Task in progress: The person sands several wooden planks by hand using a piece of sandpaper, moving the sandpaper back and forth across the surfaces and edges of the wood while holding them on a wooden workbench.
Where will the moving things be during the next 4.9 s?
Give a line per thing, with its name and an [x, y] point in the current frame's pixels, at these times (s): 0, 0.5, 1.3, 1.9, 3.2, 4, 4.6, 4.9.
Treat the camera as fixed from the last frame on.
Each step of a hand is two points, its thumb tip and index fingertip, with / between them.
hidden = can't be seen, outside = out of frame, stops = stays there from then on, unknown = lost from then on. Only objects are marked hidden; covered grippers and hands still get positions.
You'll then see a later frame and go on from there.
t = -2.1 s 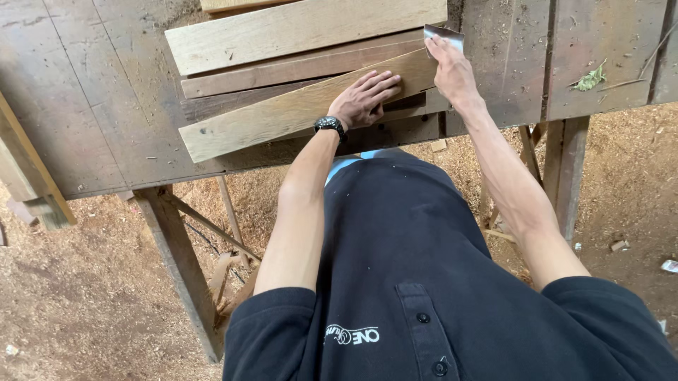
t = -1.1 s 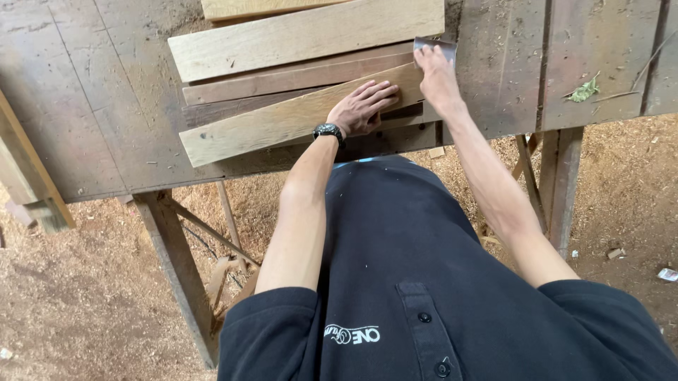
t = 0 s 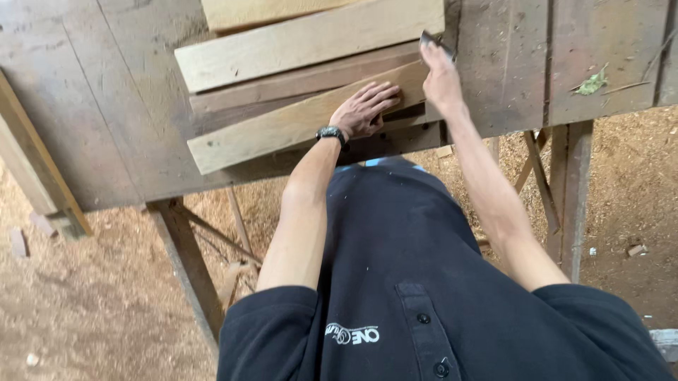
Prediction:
dark brown sandpaper piece: [439, 45] [433, 45] [435, 50] [434, 61] [445, 73] [449, 83] [445, 70] [420, 58]
left hand: [378, 116]/[396, 97] [376, 114]/[396, 94] [377, 115]/[395, 94] [377, 116]/[395, 95] [379, 116]/[396, 95] [379, 116]/[398, 96] [382, 114]/[399, 94] [352, 131]/[360, 112]
right hand: [436, 68]/[424, 45] [437, 80]/[430, 46] [437, 89]/[433, 52] [444, 91]/[429, 62] [437, 100]/[436, 68] [437, 106]/[437, 77] [427, 88]/[422, 57] [409, 76]/[398, 57]

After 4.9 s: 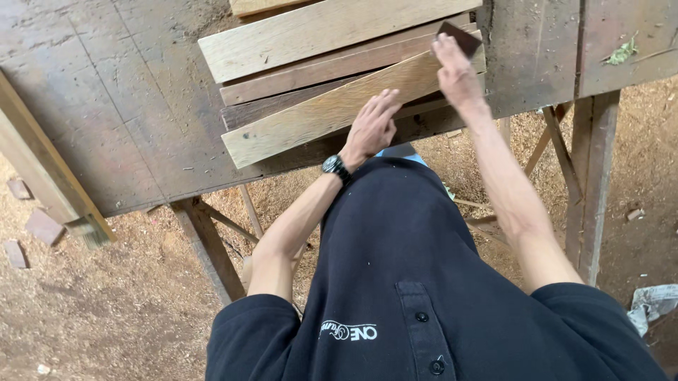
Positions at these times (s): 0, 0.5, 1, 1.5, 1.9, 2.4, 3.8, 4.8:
dark brown sandpaper piece: [459, 40] [406, 47] [390, 49] [372, 55] [374, 60] [368, 61] [335, 89] [310, 91]
left hand: [387, 122]/[396, 101] [357, 133]/[365, 97] [314, 107]/[317, 81] [315, 109]/[319, 97] [328, 133]/[331, 121] [327, 133]/[330, 122] [337, 124]/[339, 93] [310, 121]/[316, 97]
right hand: [447, 61]/[435, 41] [407, 67]/[392, 58] [392, 72]/[377, 61] [376, 80]/[364, 67] [374, 84]/[363, 70] [367, 82]/[356, 76] [340, 113]/[334, 98] [378, 98]/[382, 68]

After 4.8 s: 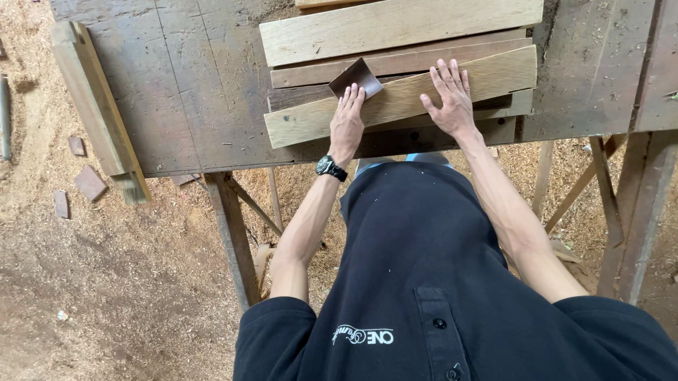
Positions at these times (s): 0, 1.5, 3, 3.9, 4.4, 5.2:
dark brown sandpaper piece: [356, 81] [387, 91] [435, 108] [423, 105] [458, 88] [501, 57]
light tan wooden plank with a knot: [403, 97] [415, 112] [413, 126] [401, 135] [415, 103] [415, 102]
left hand: [351, 111]/[360, 88] [372, 116]/[387, 100] [417, 132]/[434, 112] [425, 127]/[432, 108] [402, 131]/[401, 107] [388, 135]/[402, 111]
right hand: [422, 97]/[432, 68] [431, 128]/[449, 74] [432, 140]/[444, 86] [435, 125]/[433, 84] [468, 99]/[451, 89] [488, 72]/[481, 64]

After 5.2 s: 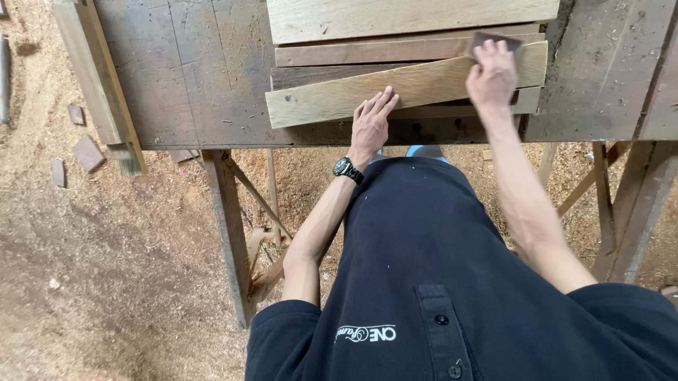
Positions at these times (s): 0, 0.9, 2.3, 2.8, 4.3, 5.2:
dark brown sandpaper piece: [495, 47] [473, 52] [443, 54] [437, 55] [341, 27] [380, 50]
light tan wooden plank with a knot: [408, 86] [412, 89] [417, 74] [420, 72] [423, 83] [438, 91]
left hand: [380, 119]/[395, 95] [380, 117]/[389, 99] [381, 83]/[385, 71] [380, 83]/[386, 70] [326, 55]/[342, 31] [388, 65]/[400, 46]
right hand: [482, 61]/[476, 53] [467, 66]/[456, 55] [440, 77]/[433, 59] [432, 76]/[427, 58] [458, 94]/[487, 77] [475, 93]/[498, 75]

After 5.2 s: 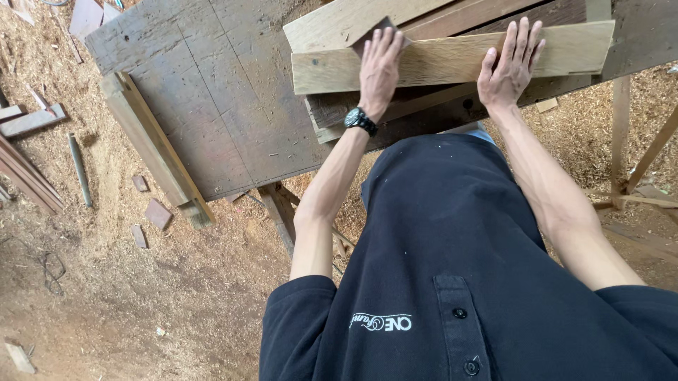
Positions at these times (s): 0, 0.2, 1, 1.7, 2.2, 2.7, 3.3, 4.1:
dark brown sandpaper piece: [380, 39] [402, 46] [331, 67] [369, 51] [361, 50] [340, 56] [332, 60] [301, 66]
light tan wooden plank with a knot: [452, 59] [454, 61] [451, 60] [448, 52] [447, 51] [441, 51] [434, 47] [433, 43]
left hand: [393, 51]/[399, 28] [408, 64]/[417, 43] [341, 79]/[351, 57] [382, 67]/[383, 46] [369, 67]/[375, 44] [347, 73]/[351, 49] [343, 74]/[342, 51] [309, 76]/[308, 51]
right hand: [495, 49]/[518, 20] [494, 46]/[513, 16] [493, 43]/[511, 14] [492, 34]/[510, 3] [494, 33]/[511, 2] [488, 30]/outside [486, 26]/outside [488, 18]/outside

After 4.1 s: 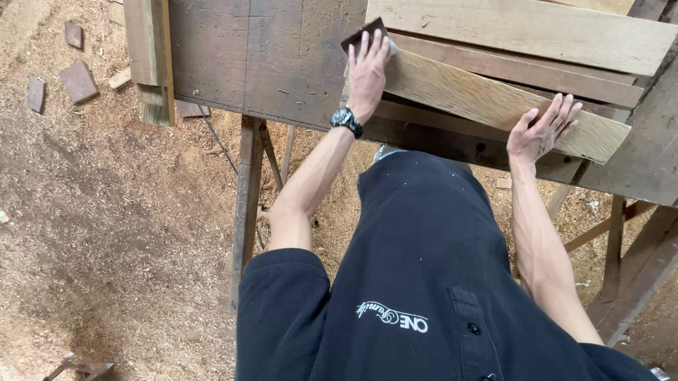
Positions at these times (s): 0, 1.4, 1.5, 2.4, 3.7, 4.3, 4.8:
dark brown sandpaper piece: [369, 42] [344, 50] [343, 63] [342, 69] [335, 83] [344, 78] [339, 65]
left hand: [370, 56]/[383, 34] [352, 63]/[349, 48] [354, 67]/[352, 44] [354, 83]/[353, 60] [352, 94]/[345, 75] [361, 87]/[351, 67] [350, 70]/[338, 52]
right hand: [537, 109]/[564, 93] [407, 103]/[423, 64] [408, 104]/[424, 65] [409, 105]/[424, 66] [407, 106]/[421, 67] [407, 104]/[425, 66] [407, 99]/[427, 62]

